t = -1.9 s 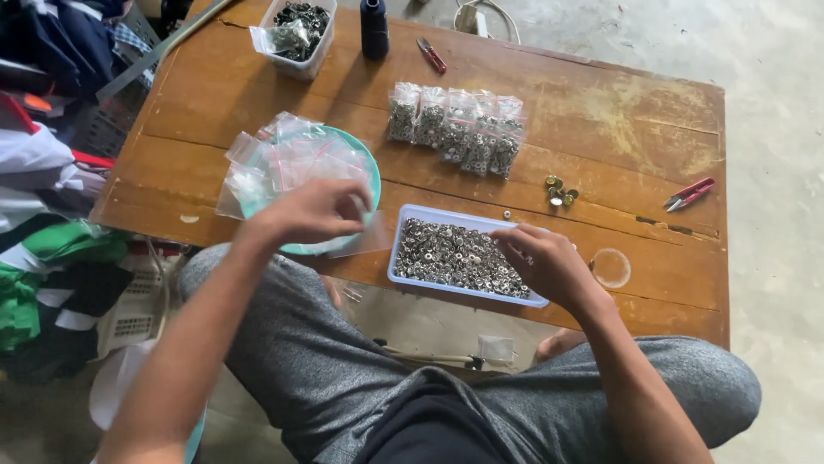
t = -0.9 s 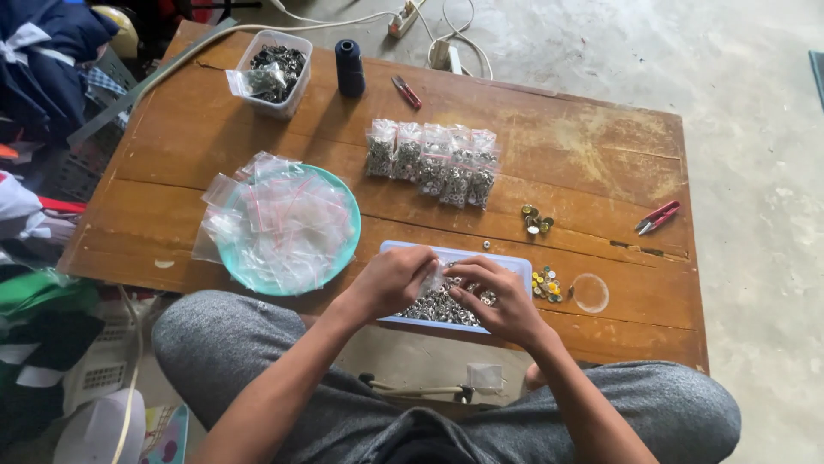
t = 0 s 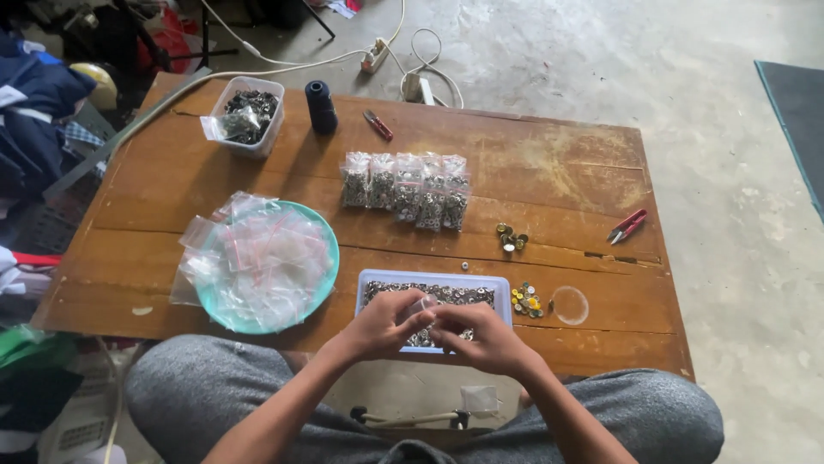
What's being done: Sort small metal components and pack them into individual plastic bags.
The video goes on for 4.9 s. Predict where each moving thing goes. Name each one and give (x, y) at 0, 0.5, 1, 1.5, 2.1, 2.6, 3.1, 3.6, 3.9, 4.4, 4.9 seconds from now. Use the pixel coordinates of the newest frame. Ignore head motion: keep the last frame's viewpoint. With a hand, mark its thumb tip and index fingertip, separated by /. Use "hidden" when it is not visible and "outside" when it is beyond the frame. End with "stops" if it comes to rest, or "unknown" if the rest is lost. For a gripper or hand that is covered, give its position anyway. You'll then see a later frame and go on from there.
small clear plastic zip bag: (424, 311) (426, 318) (422, 327) (422, 325) (420, 314) stops
left hand: (435, 313)/(432, 315) (443, 343)/(441, 293) (441, 346)/(443, 307) (438, 339)/(444, 308) (432, 334)/(436, 291) (431, 332)/(435, 296) (426, 327)/(431, 298) (429, 329)/(428, 297) (429, 327)/(430, 300) (433, 330)/(433, 303) (438, 330)/(434, 304)
right hand: (430, 335)/(422, 331) (436, 337)/(429, 338) (431, 345)/(433, 352) (440, 345)/(439, 345) (435, 333)/(436, 304) (439, 329)/(438, 324) (443, 324)/(439, 319) (444, 316)/(435, 309) (441, 319)/(430, 307) (441, 315)/(430, 301) (445, 310)/(431, 299)

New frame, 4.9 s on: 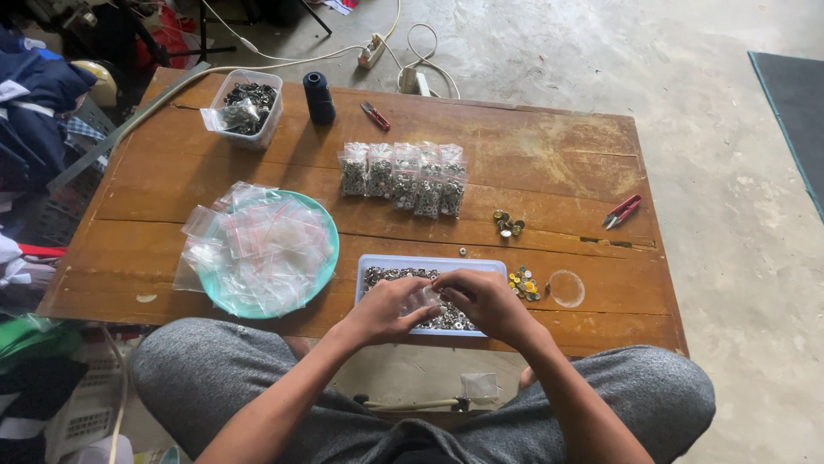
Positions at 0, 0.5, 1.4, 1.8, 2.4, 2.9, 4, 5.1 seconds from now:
small clear plastic zip bag: (420, 300) (417, 284) (410, 276) (415, 282) (416, 294) (421, 302) stops
left hand: (440, 312)/(436, 287) (434, 292)/(433, 272) (426, 285)/(425, 253) (431, 293)/(432, 262) (432, 309)/(428, 277) (433, 316)/(433, 286) (443, 323)/(438, 291) (445, 320)/(443, 291)
right hand: (447, 292)/(432, 281) (449, 282)/(440, 272) (440, 312)/(432, 310) (442, 303)/(436, 302) (452, 289)/(440, 283) (446, 296)/(435, 287) (443, 302)/(433, 290) (441, 300)/(434, 287)

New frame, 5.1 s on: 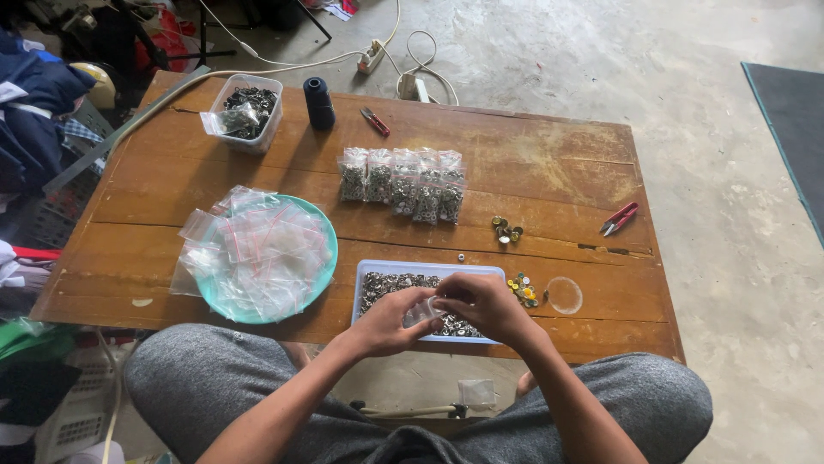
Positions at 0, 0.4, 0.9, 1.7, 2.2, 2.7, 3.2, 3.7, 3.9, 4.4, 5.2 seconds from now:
small clear plastic zip bag: (422, 312) (422, 309) (426, 306) (426, 308) (410, 287) (410, 289) (413, 291) (417, 300) (418, 300) (417, 303) (426, 305)
left hand: (446, 323)/(444, 295) (444, 319)/(445, 289) (444, 317)/(441, 291) (444, 317)/(443, 294) (426, 293)/(429, 274) (422, 296)/(426, 278) (427, 301)/(428, 281) (432, 307)/(431, 284) (435, 313)/(430, 284) (434, 316)/(429, 284) (440, 315)/(433, 291)
right hand: (441, 304)/(434, 291) (440, 299)/(433, 290) (446, 286)/(435, 280) (446, 287)/(435, 283) (421, 314)/(418, 298) (418, 337)/(422, 333) (447, 312)/(441, 313) (454, 302)/(446, 302) (449, 301)/(449, 301) (455, 304)/(452, 303) (447, 302)/(435, 286)

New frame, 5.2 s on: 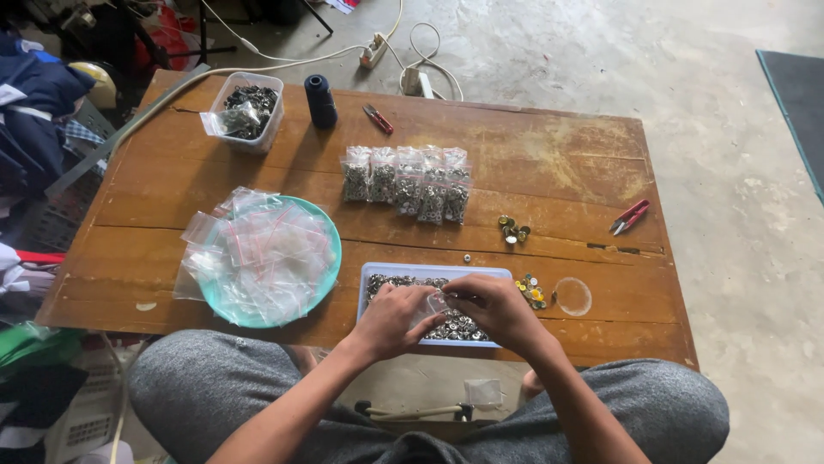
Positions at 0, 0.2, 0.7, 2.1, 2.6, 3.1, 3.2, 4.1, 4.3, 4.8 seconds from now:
right hand: (451, 304)/(440, 289) (449, 305)/(434, 293) (460, 320)/(455, 293) (458, 298)/(459, 298) (456, 283)/(450, 282) (438, 291)/(427, 283) (439, 293)/(427, 285) (447, 285)/(438, 276) (438, 295)/(428, 277) (453, 295)/(442, 275)

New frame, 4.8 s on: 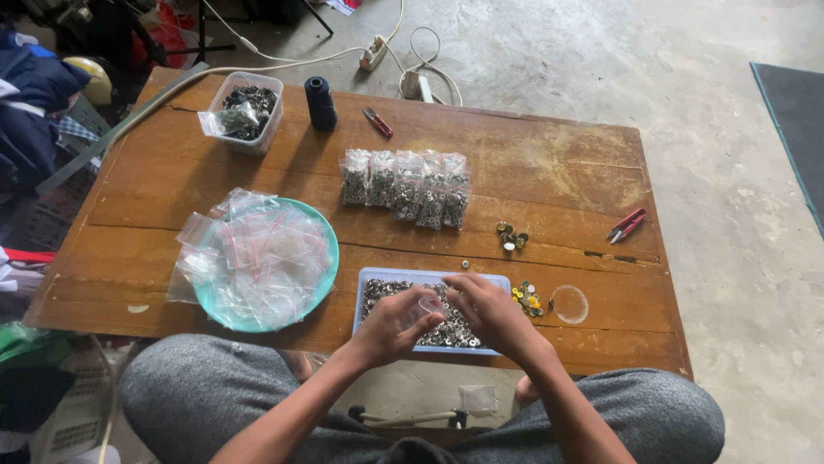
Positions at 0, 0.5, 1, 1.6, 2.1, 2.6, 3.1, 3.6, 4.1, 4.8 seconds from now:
small clear plastic zip bag: (424, 309) (424, 318) (407, 312) (413, 330) (417, 331) (421, 332) (416, 324) stops
left hand: (443, 314)/(441, 302) (441, 329)/(436, 305) (424, 321)/(417, 298) (430, 337)/(426, 319) (436, 343)/(432, 322) (436, 346)/(432, 323) (435, 336)/(422, 325) (435, 339)/(427, 320) stops
right hand: (451, 297)/(440, 278) (440, 333)/(432, 327) (470, 310)/(469, 318) (439, 326)/(437, 316) (437, 327)/(434, 313) (441, 323)/(440, 317) (447, 326)/(463, 316) (460, 333)/(454, 326) (456, 336)/(459, 322) (450, 326)/(458, 331)

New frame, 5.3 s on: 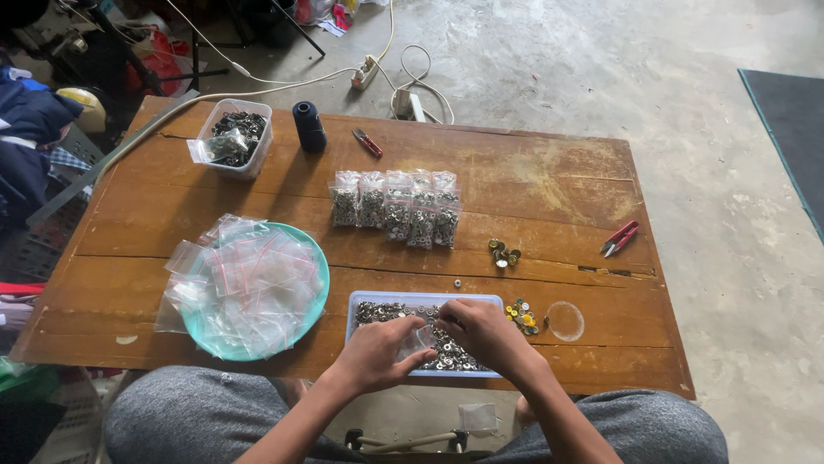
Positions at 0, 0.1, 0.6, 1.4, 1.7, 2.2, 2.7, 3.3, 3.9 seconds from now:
small clear plastic zip bag: (415, 342) (415, 341) (421, 344) (420, 344) (420, 337) (413, 324) (419, 329) (422, 335) (425, 335)
left hand: (433, 354)/(423, 329) (434, 355)/(423, 330) (437, 356)/(426, 330) (439, 354)/(425, 340) (436, 348)/(429, 331) (431, 333)/(425, 321) (435, 339)/(427, 322) (440, 344)/(426, 328) (444, 343)/(439, 323)
right hand: (438, 324)/(450, 323) (437, 326)/(447, 326) (444, 322)/(443, 326) (421, 327)/(433, 329) (436, 313)/(440, 320) (436, 345)/(436, 336) (443, 328)/(450, 336) (426, 320)/(440, 320) (426, 314)/(438, 315)

